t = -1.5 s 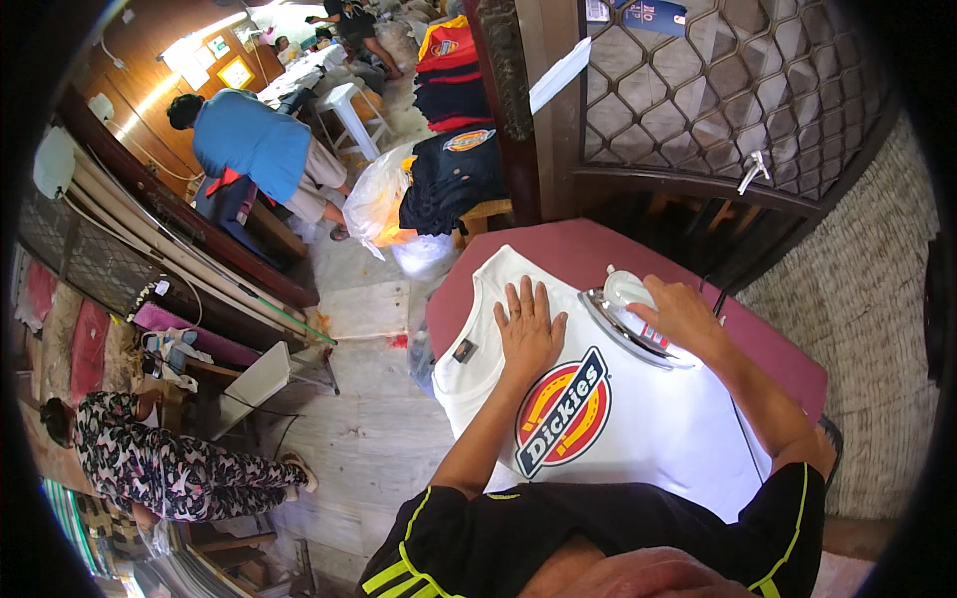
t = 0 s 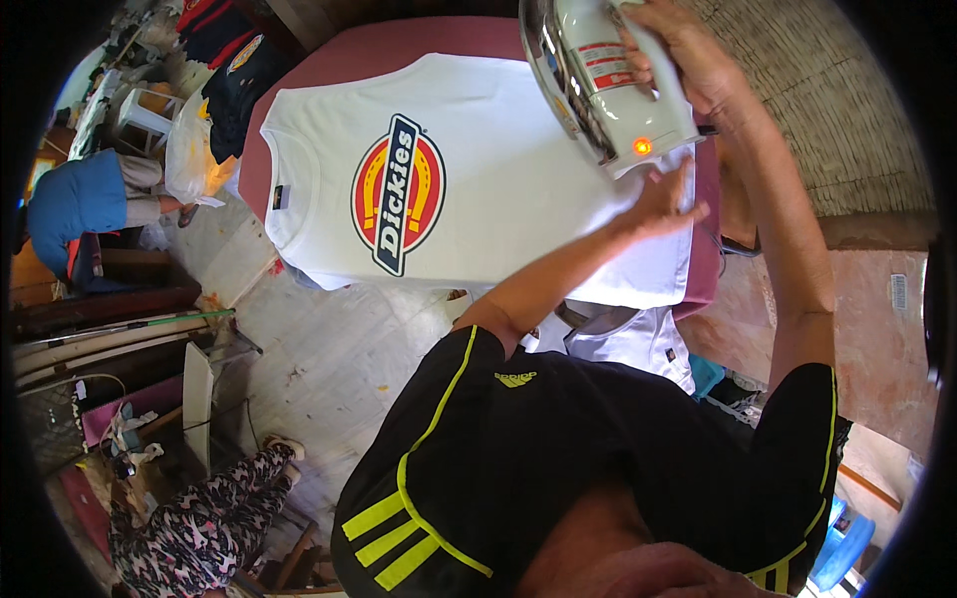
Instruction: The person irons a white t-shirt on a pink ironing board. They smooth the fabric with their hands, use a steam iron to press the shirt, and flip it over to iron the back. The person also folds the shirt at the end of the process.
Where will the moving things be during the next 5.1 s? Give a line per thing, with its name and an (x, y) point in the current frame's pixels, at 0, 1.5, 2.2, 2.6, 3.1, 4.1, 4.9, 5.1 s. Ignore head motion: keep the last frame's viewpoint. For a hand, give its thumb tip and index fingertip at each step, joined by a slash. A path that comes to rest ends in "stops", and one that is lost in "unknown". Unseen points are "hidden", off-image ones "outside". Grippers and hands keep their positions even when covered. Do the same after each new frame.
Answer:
white sleeveless Dickies shirt: (481, 187) (481, 187) (481, 187) (481, 187) (481, 187) (496, 198) (505, 193) (507, 194)
white steam iron: (606, 78) (623, 116) (655, 140) (669, 109) (662, 151) (497, 60) (326, 76) (324, 70)
left hand: (701, 219)/(684, 157) (440, 203)/(415, 160) (567, 225)/(567, 170) (602, 234)/(597, 175) (634, 303)/(649, 256) (297, 117)/(273, 116) (292, 120)/(287, 125) (293, 118)/(289, 124)
right hand: (632, 16)/(629, 38) (651, 92)/(654, 81) (673, 113)/(684, 109) (670, 85)/(671, 79) (667, 123)/(672, 123) (498, 52)/(502, 45) (312, 60)/(328, 53) (311, 55)/(328, 48)

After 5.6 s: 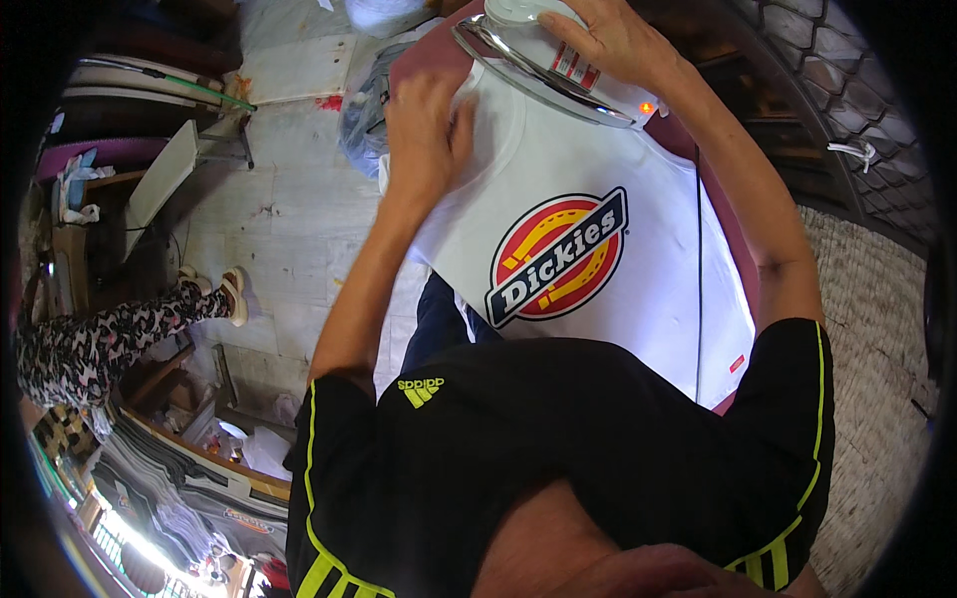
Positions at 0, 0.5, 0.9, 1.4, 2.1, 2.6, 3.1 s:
white sleeveless Dickies shirt: (606, 292) (606, 292) (606, 292) (606, 292) (606, 292) (606, 291) (650, 334)
white steam iron: (561, 63) (547, 92) (578, 78) (785, 355) (723, 437) stops
left hand: (474, 102)/(471, 77) (487, 214)/(450, 162) (505, 217)/(481, 158) (697, 356)/(725, 333) (551, 378)/(551, 371) (549, 406)/(547, 400) (562, 390)/(545, 406)
right hand: (558, 25)/(571, 17) (557, 75)/(570, 58) (577, 43)/(589, 36) (847, 303)/(831, 298) (750, 428)/(740, 427) (741, 348)/(765, 339) (824, 404)/(819, 373)

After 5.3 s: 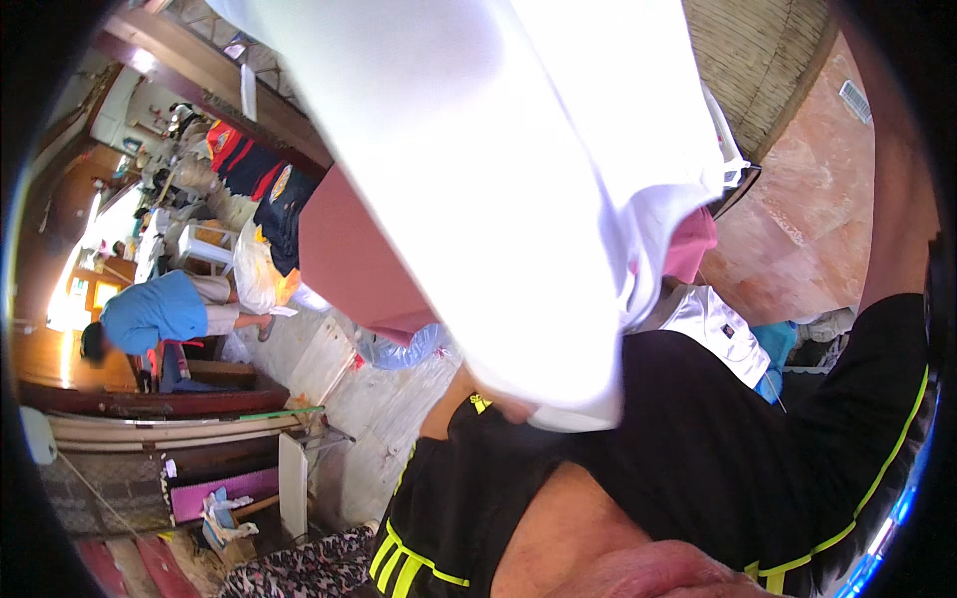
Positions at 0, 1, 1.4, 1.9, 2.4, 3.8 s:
white sleeveless Dickies shirt: (501, 164) (326, 41) (544, 228) (527, 235) (523, 245) (536, 228)
right hand: outside (767, 10)/(774, 8) (698, 291)/(693, 286) (662, 299)/(661, 291) (686, 290)/(685, 288) (681, 259)/(688, 274)

